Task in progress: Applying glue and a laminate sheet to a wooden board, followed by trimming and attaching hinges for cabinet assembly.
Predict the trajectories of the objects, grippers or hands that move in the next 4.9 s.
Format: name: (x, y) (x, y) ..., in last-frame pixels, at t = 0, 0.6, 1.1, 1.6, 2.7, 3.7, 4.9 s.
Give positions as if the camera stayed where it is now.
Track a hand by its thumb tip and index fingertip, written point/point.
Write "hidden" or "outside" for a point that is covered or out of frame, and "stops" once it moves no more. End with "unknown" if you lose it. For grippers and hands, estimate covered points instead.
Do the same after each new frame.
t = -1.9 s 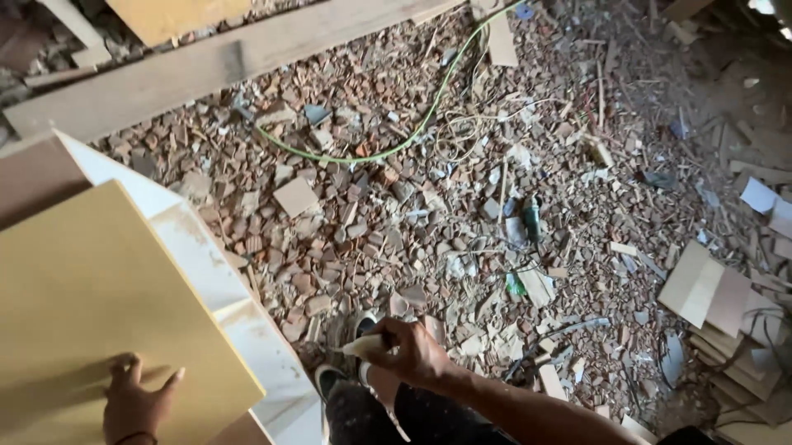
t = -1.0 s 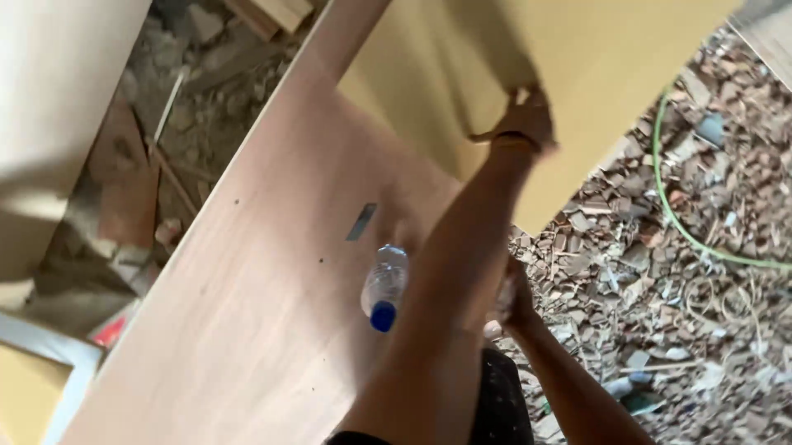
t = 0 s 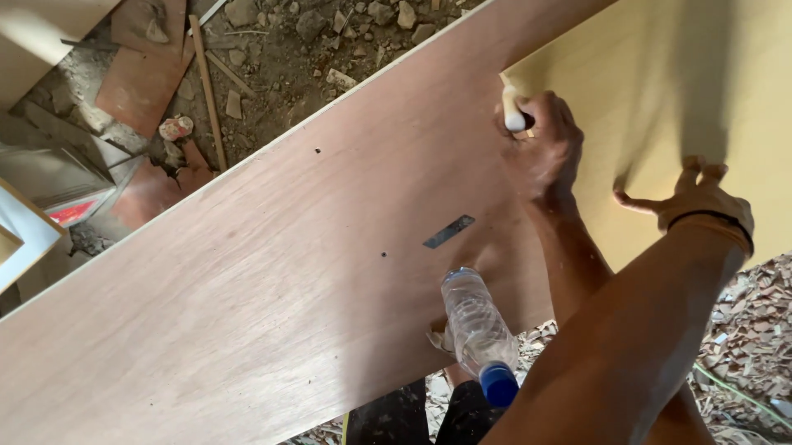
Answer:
small white glue bottle: (512, 109) (499, 104) (498, 108) (500, 109) (513, 143) (524, 160) hidden
left hand: (644, 81)/(646, 44) (446, 144)/(463, 113) (556, 223)/(567, 187) unknown
right hand: (499, 105)/(523, 107) (488, 106)/(508, 105) (487, 110)/(506, 110) (487, 109)/(509, 110) (505, 139)/(523, 146) (513, 159)/(532, 163) (537, 298)/(540, 301)

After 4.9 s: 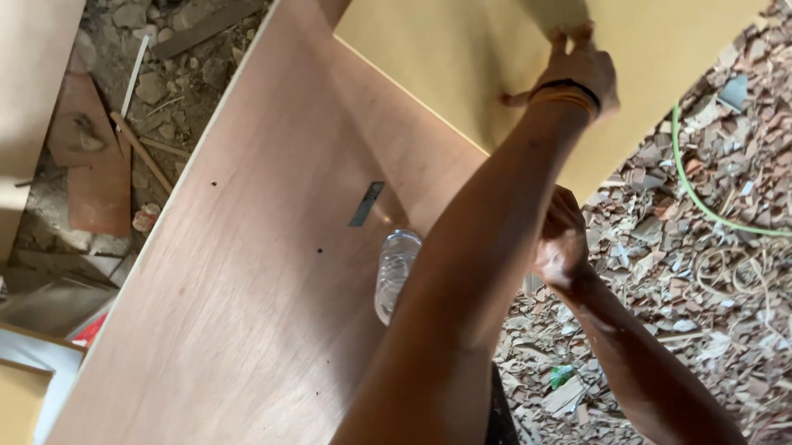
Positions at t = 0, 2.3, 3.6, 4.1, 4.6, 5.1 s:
small white glue bottle: hidden (528, 220) (538, 224) (534, 226) (481, 293) (439, 240)
left hand: (600, 96)/(593, 64) (571, 113)/(545, 96) unknown
right hand: (514, 219)/(519, 220) (552, 231)/(563, 236) (565, 234)/(575, 243) (559, 236)/(568, 244) (503, 297)/(512, 298) (456, 237)/(463, 228)

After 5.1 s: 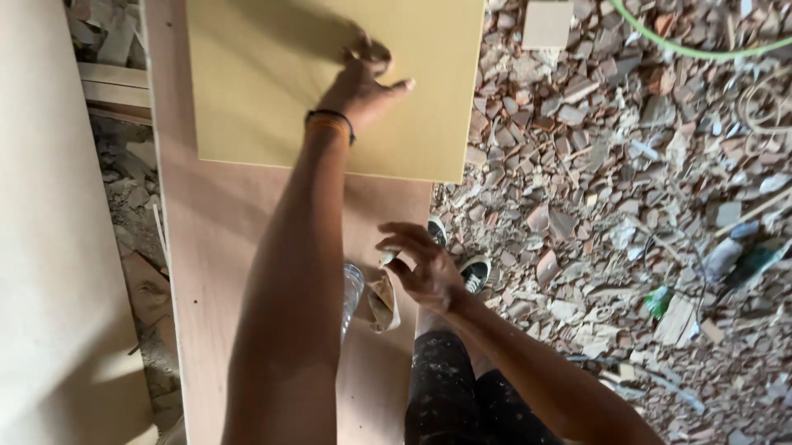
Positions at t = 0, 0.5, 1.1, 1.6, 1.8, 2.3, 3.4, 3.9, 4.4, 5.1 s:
yellow and white cabinet door with hinges: (334, 56) (334, 56) (334, 56) (334, 56) (334, 56) outside outside outside outside hidden
small white glue bottle: (390, 258) (386, 250) (383, 242) (380, 236) stops
left hand: (412, 86)/(380, 56) (422, 97)/(399, 68) (428, 81)/(403, 55) (502, 190)/(490, 186) (479, 175)/(475, 161) (440, 138)/(434, 114) (460, 117)/(448, 96) (412, 82)/(399, 45) (390, 44)/(422, 27) (372, 14)/outside
right hand: (384, 256)/(382, 246) (387, 260)/(379, 234) (659, 183)/(647, 160) outside outside outside outside outside outside outside

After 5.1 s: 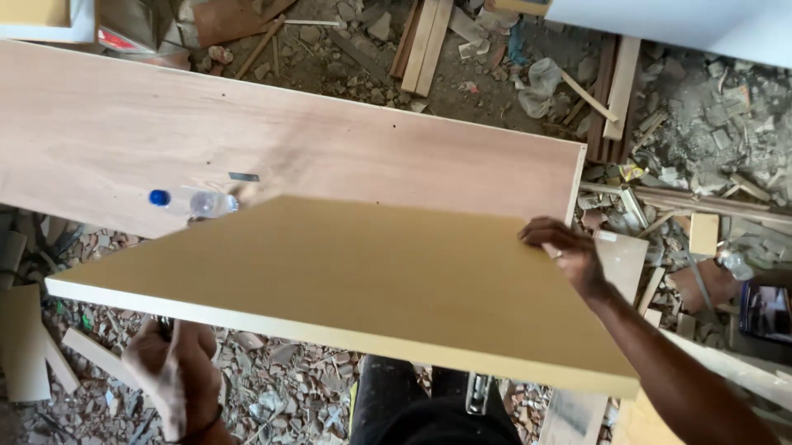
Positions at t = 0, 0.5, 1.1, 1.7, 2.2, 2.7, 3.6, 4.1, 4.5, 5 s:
yellow and white cabinet door with hinges: (377, 274) (168, 387) outside outside outside outside outside outside outside outside
left hand: (190, 304)/(200, 347) outside outside outside outside outside outside unknown
right hand: (546, 254)/(531, 248) (390, 323)/(385, 300) (46, 410)/(61, 390) outside outside outside outside outside outside outside

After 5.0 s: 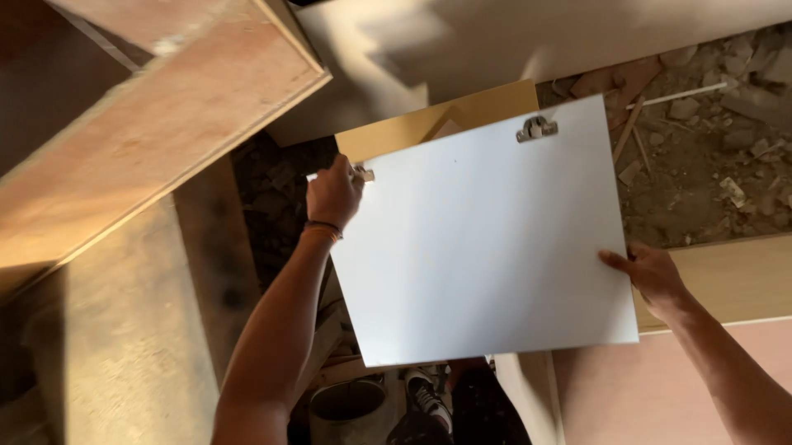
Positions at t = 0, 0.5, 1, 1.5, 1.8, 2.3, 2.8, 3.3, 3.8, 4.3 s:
yellow and white cabinet door with hinges: (483, 241) (466, 182) (466, 183) (460, 187) (460, 182) (465, 181) (477, 174) (474, 173) stops
left hand: (359, 176)/(347, 174) (372, 137)/(363, 135) (373, 138)/(365, 137) (375, 139)/(366, 137) (377, 136)/(368, 135) (381, 136)/(372, 135) (392, 134)/(383, 132) stops
right hand: (602, 254)/(601, 251) (559, 193)/(562, 196) (552, 190)/(555, 193) (550, 193)/(550, 196) (550, 192)/(552, 194) (555, 190)/(556, 193) (566, 185)/(567, 188) (564, 183)/(563, 185) (562, 180)/(565, 184) (554, 164)/(577, 157)

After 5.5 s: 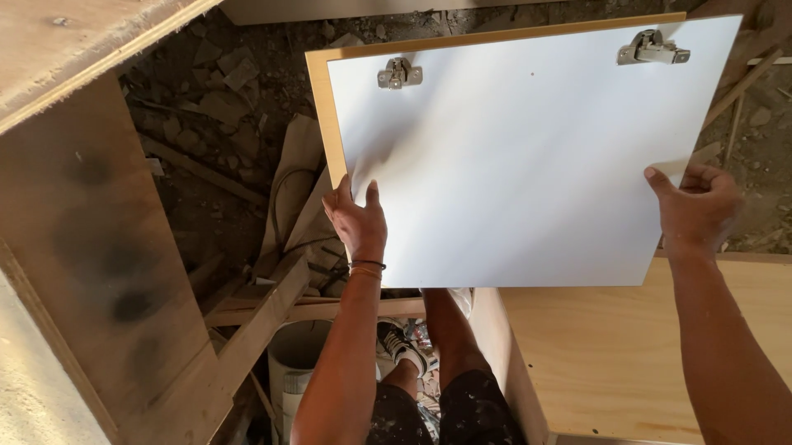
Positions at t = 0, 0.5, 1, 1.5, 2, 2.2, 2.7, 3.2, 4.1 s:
yellow and white cabinet door with hinges: (514, 163) (503, 158) (489, 154) (489, 150) (471, 146) stops
left hand: (375, 186)/(345, 179) (365, 180)/(339, 175) (353, 178)/(328, 175) (385, 185)/(319, 170) (467, 263)/(426, 203) (506, 394)/(497, 328) outside outside outside
right hand: (654, 176)/(687, 175) (639, 170)/(672, 172) (626, 165)/(656, 168) (622, 168)/(659, 170) (623, 295)/(675, 274) outside/(672, 433) outside outside outside

